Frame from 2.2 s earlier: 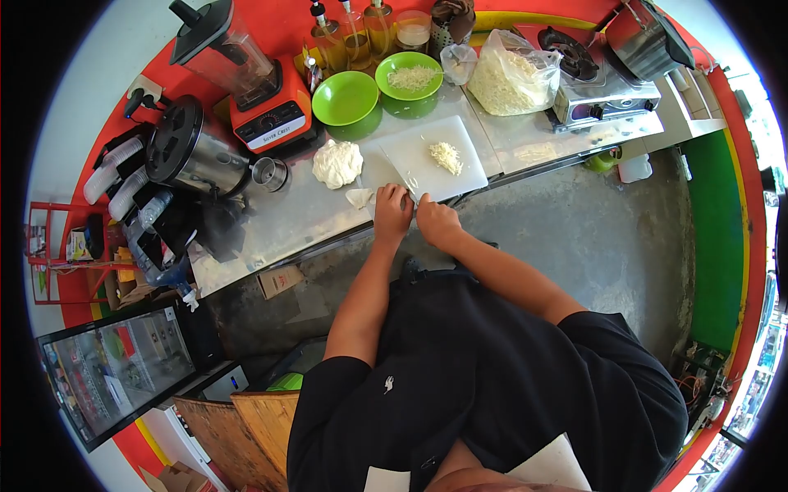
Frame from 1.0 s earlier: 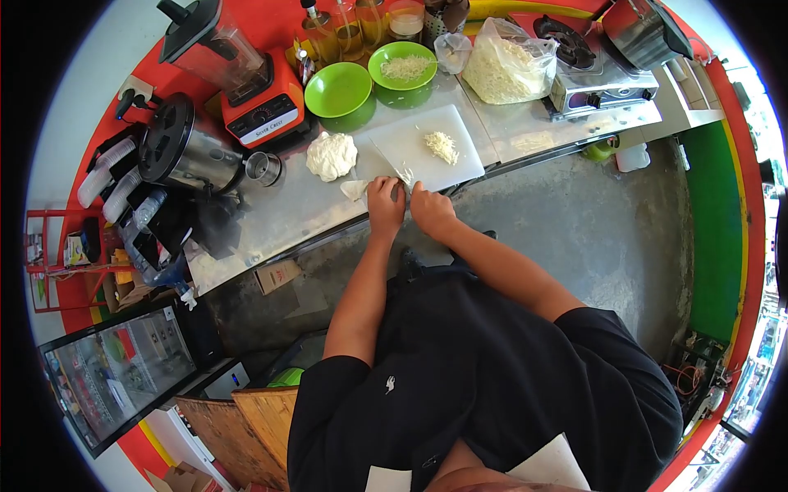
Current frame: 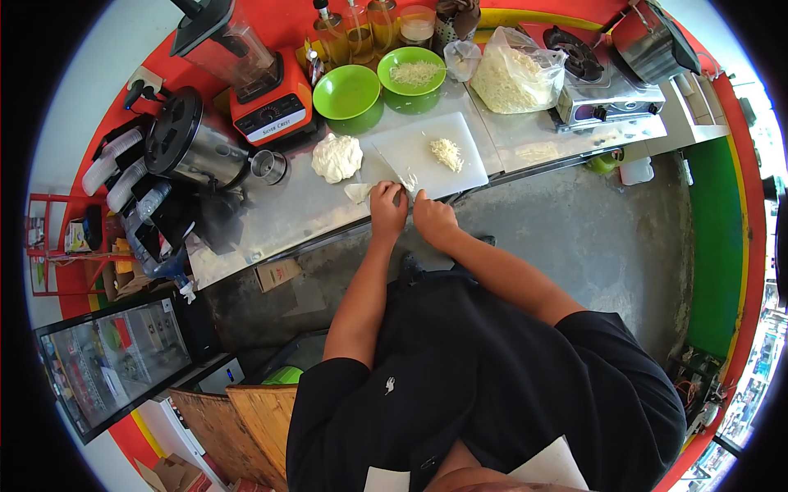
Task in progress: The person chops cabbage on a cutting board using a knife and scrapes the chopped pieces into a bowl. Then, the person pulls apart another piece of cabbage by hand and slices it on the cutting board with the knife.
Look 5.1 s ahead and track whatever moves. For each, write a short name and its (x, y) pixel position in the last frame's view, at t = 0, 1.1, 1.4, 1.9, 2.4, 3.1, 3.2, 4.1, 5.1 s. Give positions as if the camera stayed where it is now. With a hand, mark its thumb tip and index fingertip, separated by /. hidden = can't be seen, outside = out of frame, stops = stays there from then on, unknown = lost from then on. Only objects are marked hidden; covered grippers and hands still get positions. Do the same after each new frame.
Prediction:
kitchen knife: (399, 175) (397, 174) (397, 174) (395, 174) (396, 177) (401, 186) (404, 187) (422, 172) (440, 174)
left hand: (403, 192)/(401, 187) (402, 191)/(400, 189) (402, 191)/(400, 189) (401, 191)/(400, 189) (400, 191)/(398, 190) (387, 181)/(384, 191) (389, 183)/(385, 193) (411, 199)/(409, 173) (360, 200)/(342, 185)
right hand: (420, 209)/(425, 205) (420, 209)/(423, 204) (419, 209)/(424, 205) (419, 209)/(422, 201) (419, 209)/(422, 204) (426, 217)/(434, 208) (431, 217)/(439, 209) (445, 202)/(454, 196) (461, 204)/(471, 200)

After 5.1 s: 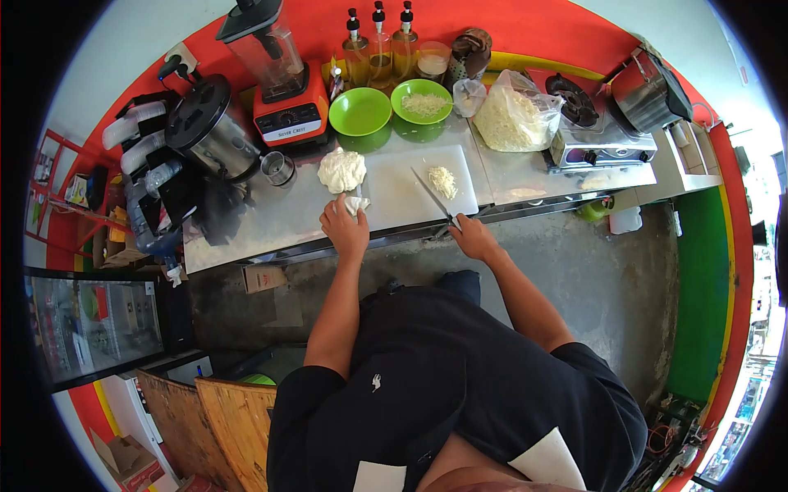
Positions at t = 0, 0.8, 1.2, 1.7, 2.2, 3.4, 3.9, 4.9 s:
kitchen knife: (435, 198) (433, 201) (423, 198) (417, 197) (418, 203) (411, 198) stops
small piece of cabbage leaf: (356, 204) (399, 195) (405, 201) (406, 204) (406, 202) (402, 205) stops
left hand: (358, 212)/(344, 195) (394, 201)/(390, 187) (399, 204)/(404, 192) (399, 201)/(394, 195) (408, 208)/(410, 200) (408, 203)/(407, 199) stops
right hand: (450, 228)/(460, 226) (448, 233)/(460, 234) (441, 232)/(452, 232) (433, 227)/(445, 225) (438, 230)/(449, 227) (434, 232)/(438, 227) (435, 234)/(437, 220) (429, 233)/(433, 227)

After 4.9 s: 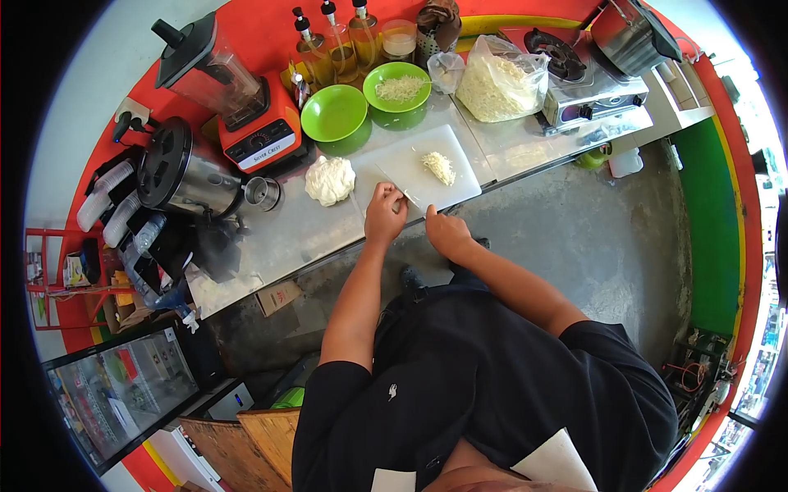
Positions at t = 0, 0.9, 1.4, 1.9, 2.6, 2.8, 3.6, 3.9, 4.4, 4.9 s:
left hand: (406, 199)/(402, 196) (405, 202)/(400, 197) (401, 203)/(398, 197) (402, 204)/(398, 198) (394, 214)/(398, 204) (394, 215)/(399, 204) (396, 217)/(399, 208) (397, 214)/(395, 208) stops
right hand: (435, 226)/(438, 219) (430, 223)/(433, 218) (426, 218)/(431, 214) (427, 222)/(431, 219) (430, 229)/(430, 219) (427, 223)/(426, 212) (428, 232)/(431, 222) (430, 225)/(429, 214) (427, 229)/(429, 222) (433, 211)/(441, 203)

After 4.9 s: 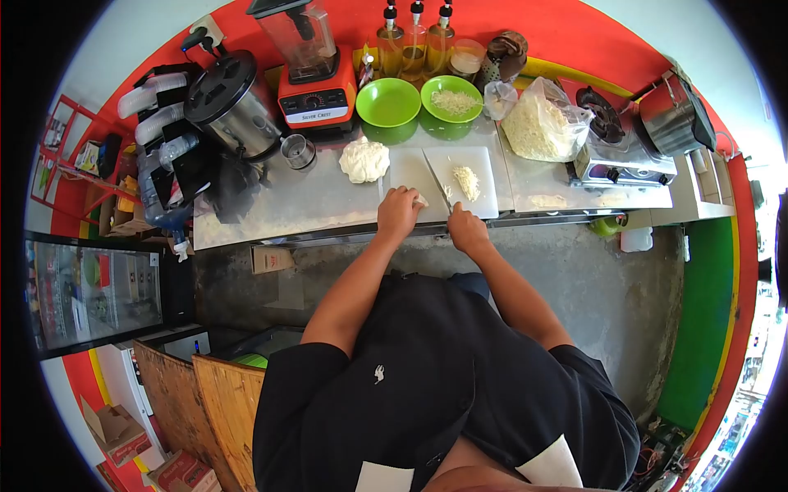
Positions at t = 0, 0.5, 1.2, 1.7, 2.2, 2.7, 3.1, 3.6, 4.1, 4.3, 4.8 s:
kitchen knife: (438, 183) (430, 199) (426, 194) (425, 194) stops
right hand: (450, 219)/(459, 215) (452, 237)/(457, 231) (446, 230)/(451, 227) (444, 230)/(448, 226) (441, 229)/(446, 227) (440, 224)/(444, 221) (441, 229)/(445, 222) (437, 228)/(442, 226) (439, 233)/(443, 224) (436, 233)/(440, 226) (435, 228)/(439, 226)

